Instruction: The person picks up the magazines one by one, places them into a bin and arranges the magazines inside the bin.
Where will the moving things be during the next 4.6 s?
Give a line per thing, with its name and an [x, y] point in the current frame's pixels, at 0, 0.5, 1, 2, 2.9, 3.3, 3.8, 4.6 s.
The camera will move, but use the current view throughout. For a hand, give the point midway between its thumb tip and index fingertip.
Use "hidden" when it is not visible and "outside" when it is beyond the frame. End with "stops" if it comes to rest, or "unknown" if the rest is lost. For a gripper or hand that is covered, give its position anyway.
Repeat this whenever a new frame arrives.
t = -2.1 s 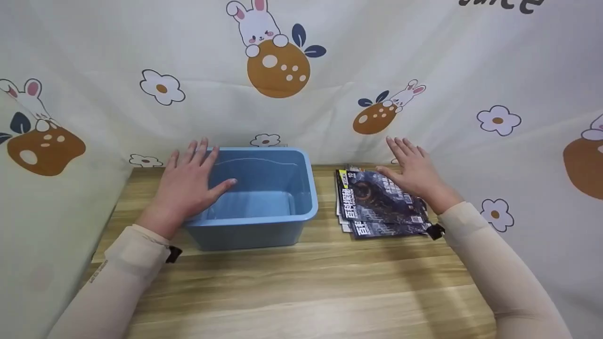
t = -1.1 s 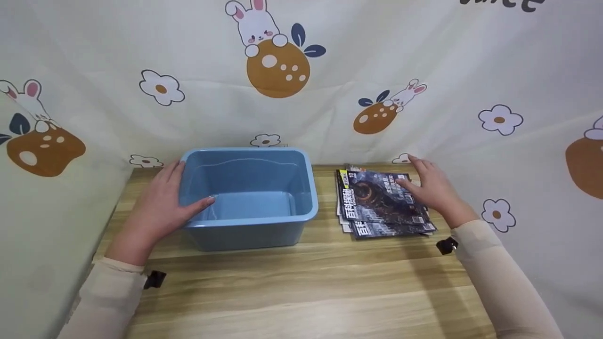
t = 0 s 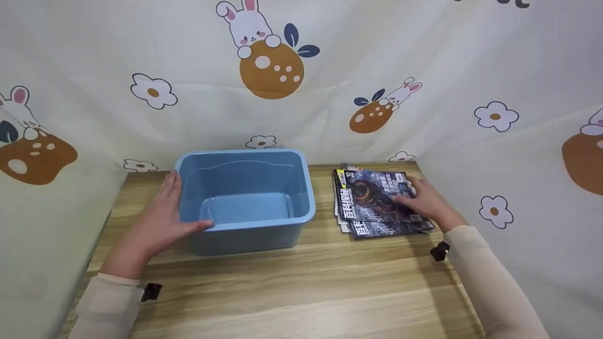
dark science magazine with orange ring cover: [380, 195] [381, 195] [378, 195] [378, 193] [371, 178] [360, 165] [331, 161] [271, 172]
right hand: [397, 189] [395, 197] [394, 197] [399, 189] [397, 176] [389, 164] [363, 157] [305, 163]

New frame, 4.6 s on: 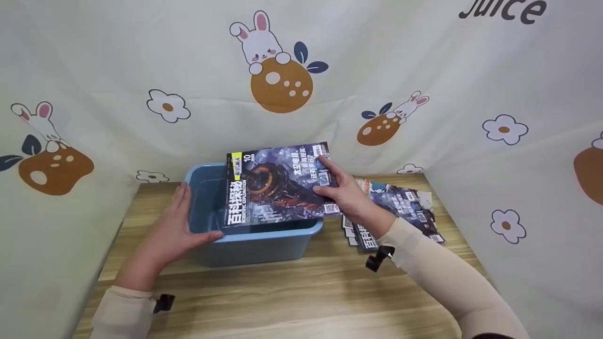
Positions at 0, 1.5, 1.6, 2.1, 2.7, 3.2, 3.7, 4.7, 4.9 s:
dark science magazine with orange ring cover: [280, 184] [252, 195] [253, 195] [253, 197] [252, 199] [252, 201] [259, 204] stops
right hand: [313, 175] [279, 185] [279, 185] [279, 187] [277, 189] [271, 195] [299, 183] [402, 208] [408, 211]

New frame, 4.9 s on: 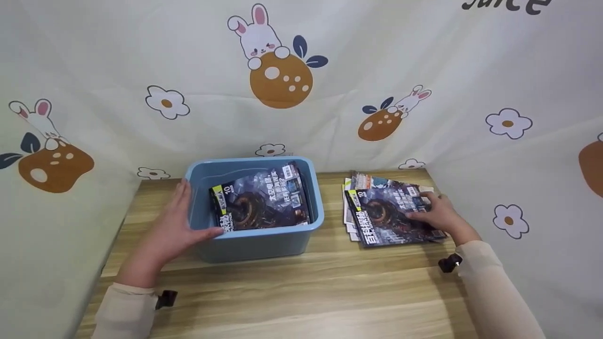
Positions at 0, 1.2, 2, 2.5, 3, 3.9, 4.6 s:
dark science magazine with orange ring cover: [392, 214] [393, 215] [397, 215] [394, 205] [387, 197] [374, 179] [347, 175]
right hand: [410, 207] [415, 212] [415, 206] [417, 197] [412, 189] [402, 172] [379, 164]

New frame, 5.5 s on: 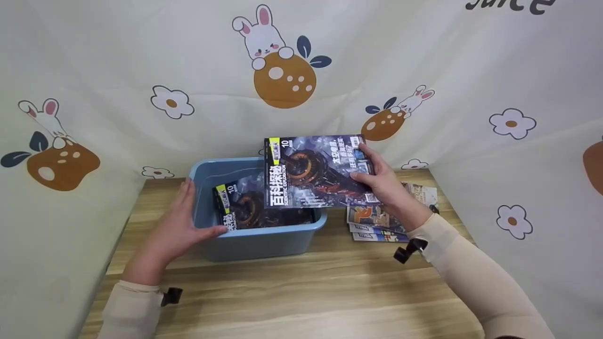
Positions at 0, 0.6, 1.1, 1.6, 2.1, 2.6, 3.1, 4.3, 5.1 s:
dark science magazine with orange ring cover: [318, 171] [295, 175] [276, 180] [262, 183] [254, 186] [253, 189] [251, 191] [253, 192] [259, 200]
right hand: [351, 162] [329, 163] [308, 166] [296, 169] [286, 171] [282, 174] [282, 176] [283, 177] [315, 175]

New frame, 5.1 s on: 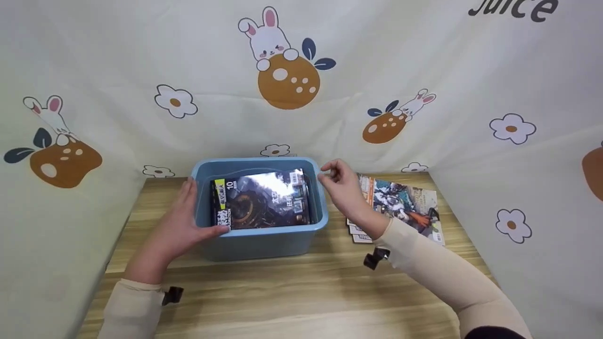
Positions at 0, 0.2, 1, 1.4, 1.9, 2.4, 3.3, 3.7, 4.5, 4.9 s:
teal and orange illustrated magazine: [398, 206] [398, 206] [398, 206] [394, 207] [394, 206] [395, 205] [398, 197] [391, 192] [367, 176] [349, 173]
right hand: [317, 176] [335, 181] [402, 201] [418, 209] [419, 215] [420, 210] [424, 198] [420, 192] [399, 176] [381, 172]

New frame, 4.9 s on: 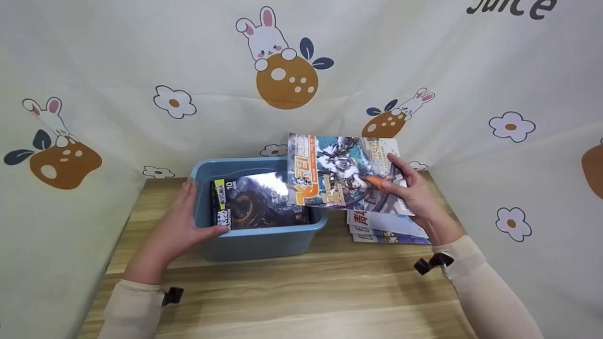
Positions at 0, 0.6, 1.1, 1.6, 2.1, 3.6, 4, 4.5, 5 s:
teal and orange illustrated magazine: [347, 172] [321, 172] [297, 176] [282, 180] [273, 184] [259, 191] [260, 192] [262, 199] [264, 202]
right hand: [381, 171] [357, 170] [334, 169] [316, 170] [304, 172] [287, 182] [280, 183] [289, 182] [338, 181]

